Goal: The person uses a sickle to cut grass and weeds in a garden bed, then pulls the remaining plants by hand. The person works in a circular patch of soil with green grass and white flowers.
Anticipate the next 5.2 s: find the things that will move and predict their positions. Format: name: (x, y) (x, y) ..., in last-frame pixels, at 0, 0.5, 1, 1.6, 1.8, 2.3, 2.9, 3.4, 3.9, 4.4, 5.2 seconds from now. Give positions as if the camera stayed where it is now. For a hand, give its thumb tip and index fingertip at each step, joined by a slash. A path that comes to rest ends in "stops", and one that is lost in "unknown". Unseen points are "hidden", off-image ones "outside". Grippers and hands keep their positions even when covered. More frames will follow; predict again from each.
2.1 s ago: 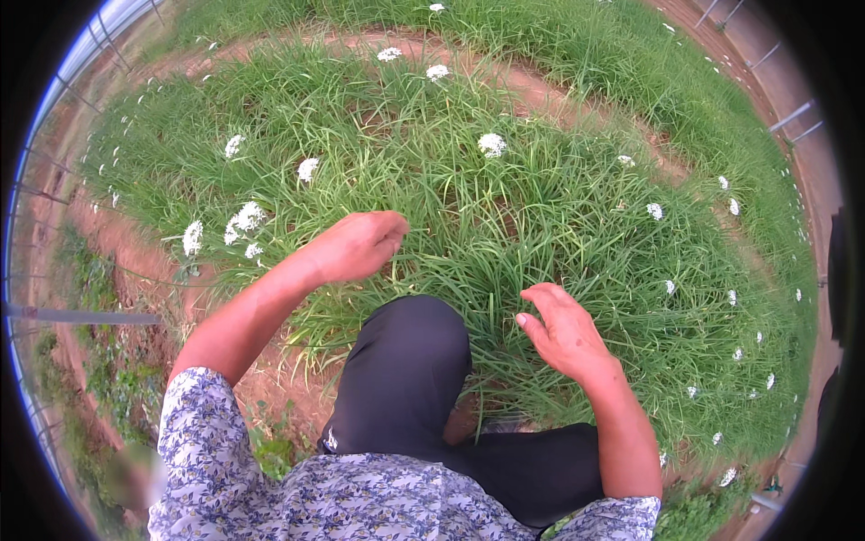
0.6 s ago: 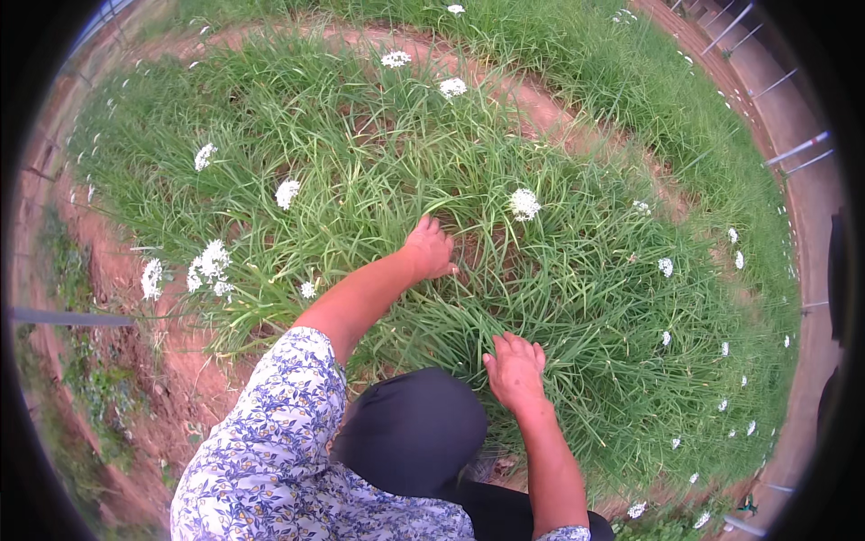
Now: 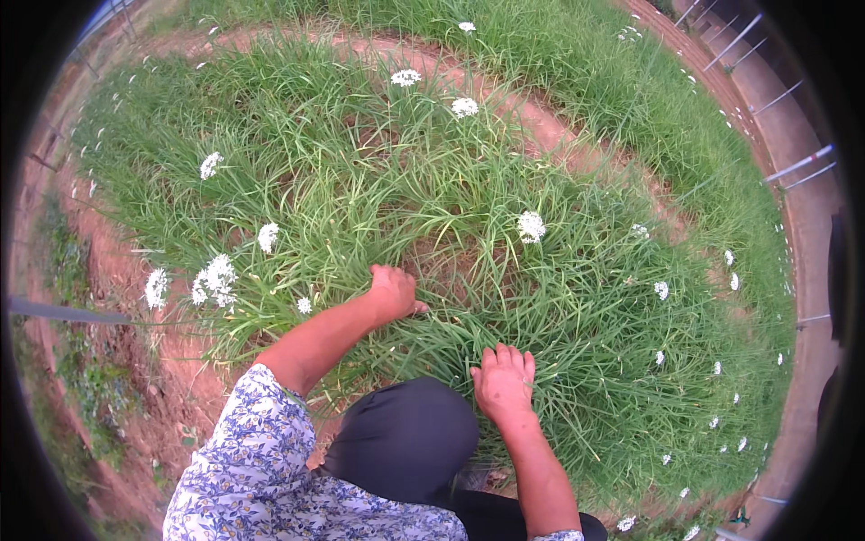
left hand: (426, 306)/(402, 280) (462, 288)/(459, 268) (466, 367)/(461, 362) (504, 228)/(506, 213) (483, 238)/(478, 230) (477, 245)/(474, 233) (483, 248)/(479, 229) (486, 250)/(477, 229) (490, 250)/(480, 229) (485, 227)/(500, 204) (474, 256)/(452, 241)
right hand: (476, 370)/(491, 351) (477, 389)/(485, 360) (615, 482)/(609, 475) (620, 495)/(619, 481) (619, 495)/(618, 482) (617, 490)/(617, 477) stops

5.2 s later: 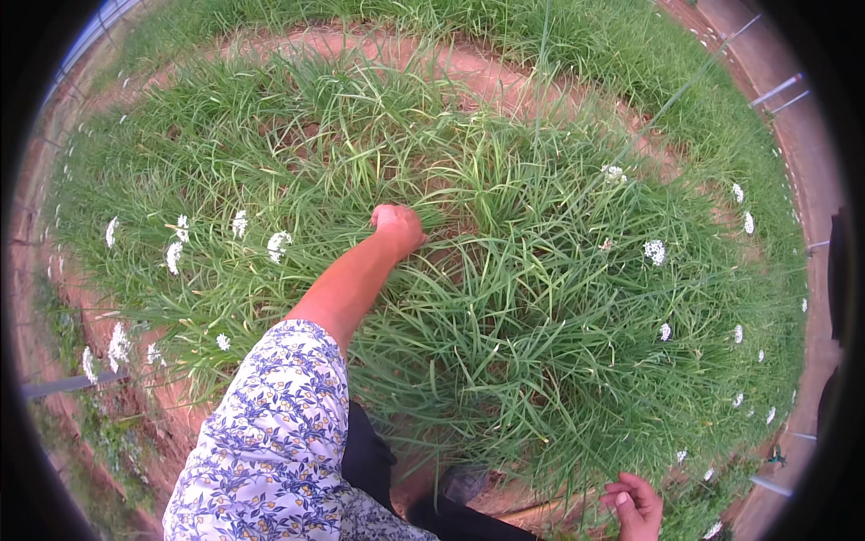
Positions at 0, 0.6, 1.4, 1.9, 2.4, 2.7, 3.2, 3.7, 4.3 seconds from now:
left hand: (428, 238)/(403, 226) (401, 230)/(404, 210) (429, 228)/(414, 216) (450, 210)/(452, 206) (440, 202)/(445, 193) (434, 223)/(435, 201) (443, 217)/(436, 202) (455, 233)/(458, 219) (414, 180)/(413, 179)
right hand: (623, 494)/(623, 476) (589, 536)/(582, 525) (521, 523)/(515, 501) (546, 489)/(538, 472) (578, 485)/(565, 477) (582, 477)/(569, 470) stops

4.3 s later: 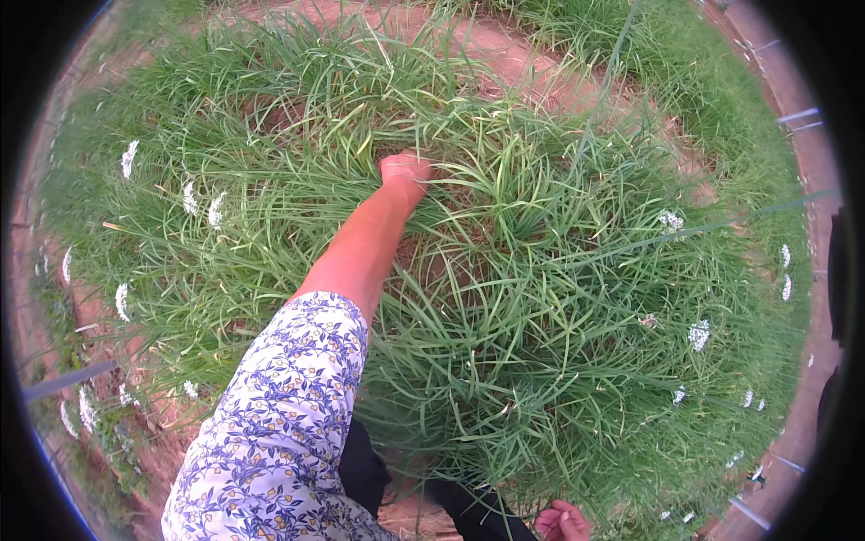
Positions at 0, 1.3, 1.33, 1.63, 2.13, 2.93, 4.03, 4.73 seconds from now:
left hand: (417, 172)/(416, 169) (448, 167)/(437, 155) (448, 170)/(437, 157) (443, 186)/(440, 185) (422, 185)/(418, 182) (439, 162)/(435, 152) (392, 154)/(394, 154) (436, 194)/(433, 187)

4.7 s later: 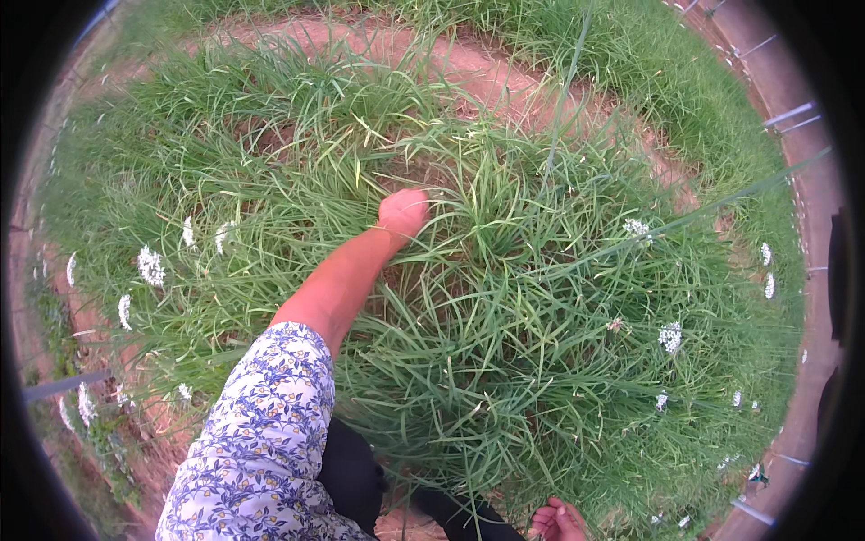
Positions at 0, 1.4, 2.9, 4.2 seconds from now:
left hand: (421, 213)/(418, 206) (412, 167)/(413, 167) (358, 149)/(356, 148) (364, 178)/(362, 177)
right hand: (566, 512)/(552, 509) (553, 516)/(545, 519) (547, 522)/(542, 523) (549, 529)/(541, 533)

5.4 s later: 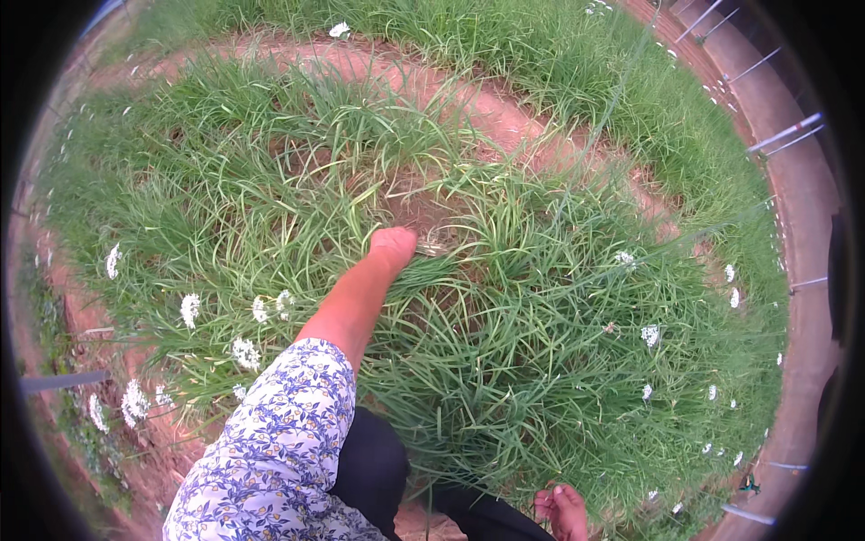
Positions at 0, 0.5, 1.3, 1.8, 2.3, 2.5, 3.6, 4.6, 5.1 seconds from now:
bunch of grass and weeds with dry stem ends: (423, 246) (432, 204) (388, 224) (425, 203) (230, 48) (110, 86) (125, 394) hidden hidden
left hand: (403, 245)/(404, 242) (408, 203)/(410, 195) (380, 224)/(377, 219) (406, 217)/(400, 211) (216, 65)/(227, 59) (84, 111)/(92, 99) (219, 428)/(219, 427) (223, 435)/(235, 446) (511, 361)/(554, 353)
right hand: (557, 491)/(550, 491) (551, 508)/(544, 509) (552, 510)/(545, 516) (533, 497)/(526, 489) (517, 467)/(510, 460) (517, 450)/(509, 445) (513, 448)/(505, 452) (510, 493)/(497, 486) (530, 510)/(513, 506)

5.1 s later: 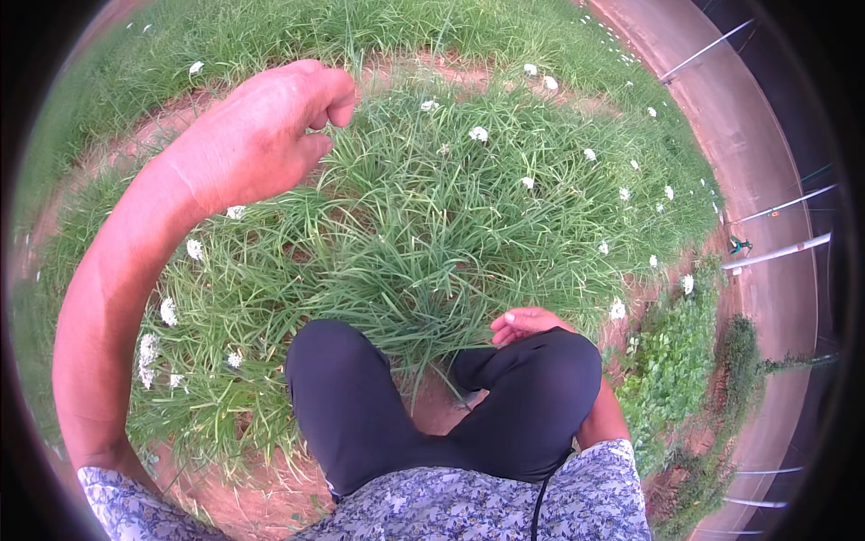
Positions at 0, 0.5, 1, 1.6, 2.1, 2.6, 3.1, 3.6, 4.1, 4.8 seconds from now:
left hand: (314, 143)/(327, 124) (468, 202)/(454, 199) (448, 155)/(439, 156) (394, 205)/(386, 202) (361, 221)/(354, 218) (377, 220)/(366, 222) (373, 231)/(362, 231) (380, 231)/(368, 233) (408, 211)/(392, 217) (353, 194)/(335, 203)
right hand: (505, 316)/(494, 326) (499, 347)/(493, 364) (497, 275)/(493, 265) (461, 234)/(465, 213) (485, 245)/(503, 242) (496, 257)/(505, 251) (467, 217)/(481, 206) (464, 216)/(462, 206) (468, 209)/(464, 209) (471, 221)/(468, 219)

